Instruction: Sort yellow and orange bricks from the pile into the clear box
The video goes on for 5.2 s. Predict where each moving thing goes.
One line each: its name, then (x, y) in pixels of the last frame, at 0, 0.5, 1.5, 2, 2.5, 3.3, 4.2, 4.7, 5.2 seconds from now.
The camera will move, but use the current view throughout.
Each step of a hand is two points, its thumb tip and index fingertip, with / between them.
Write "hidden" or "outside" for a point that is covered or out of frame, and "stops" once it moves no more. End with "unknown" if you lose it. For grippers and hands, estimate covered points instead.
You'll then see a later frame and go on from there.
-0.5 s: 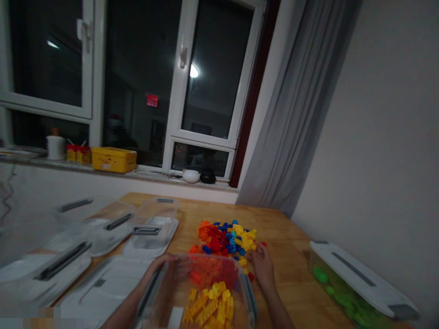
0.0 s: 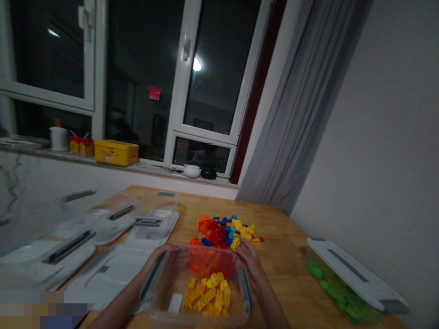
small yellow brick: (235, 243) (229, 261) hidden hidden hidden hidden hidden hidden hidden
bunch of yellow bricks: hidden hidden hidden hidden hidden hidden (250, 237) (250, 237) (237, 233)
right hand: (236, 247)/(236, 239) (231, 264)/(226, 251) (247, 247)/(252, 241) (245, 243)/(249, 244) (250, 242)/(250, 246) (250, 246)/(252, 244) (254, 244)/(250, 250) (255, 244)/(250, 248) (244, 234)/(240, 239)

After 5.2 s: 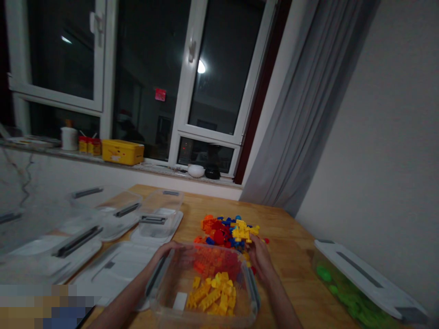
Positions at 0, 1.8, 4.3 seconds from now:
right hand: (250, 233)/(245, 238) (258, 250)/(260, 238) (240, 244)/(241, 237)

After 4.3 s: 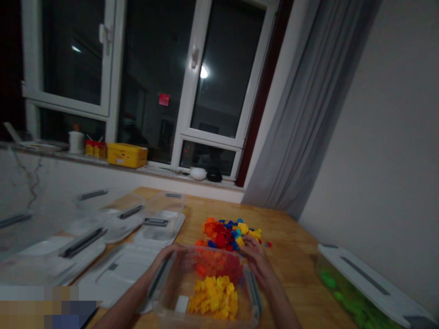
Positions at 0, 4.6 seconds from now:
right hand: (241, 248)/(242, 240) (252, 248)/(252, 249)

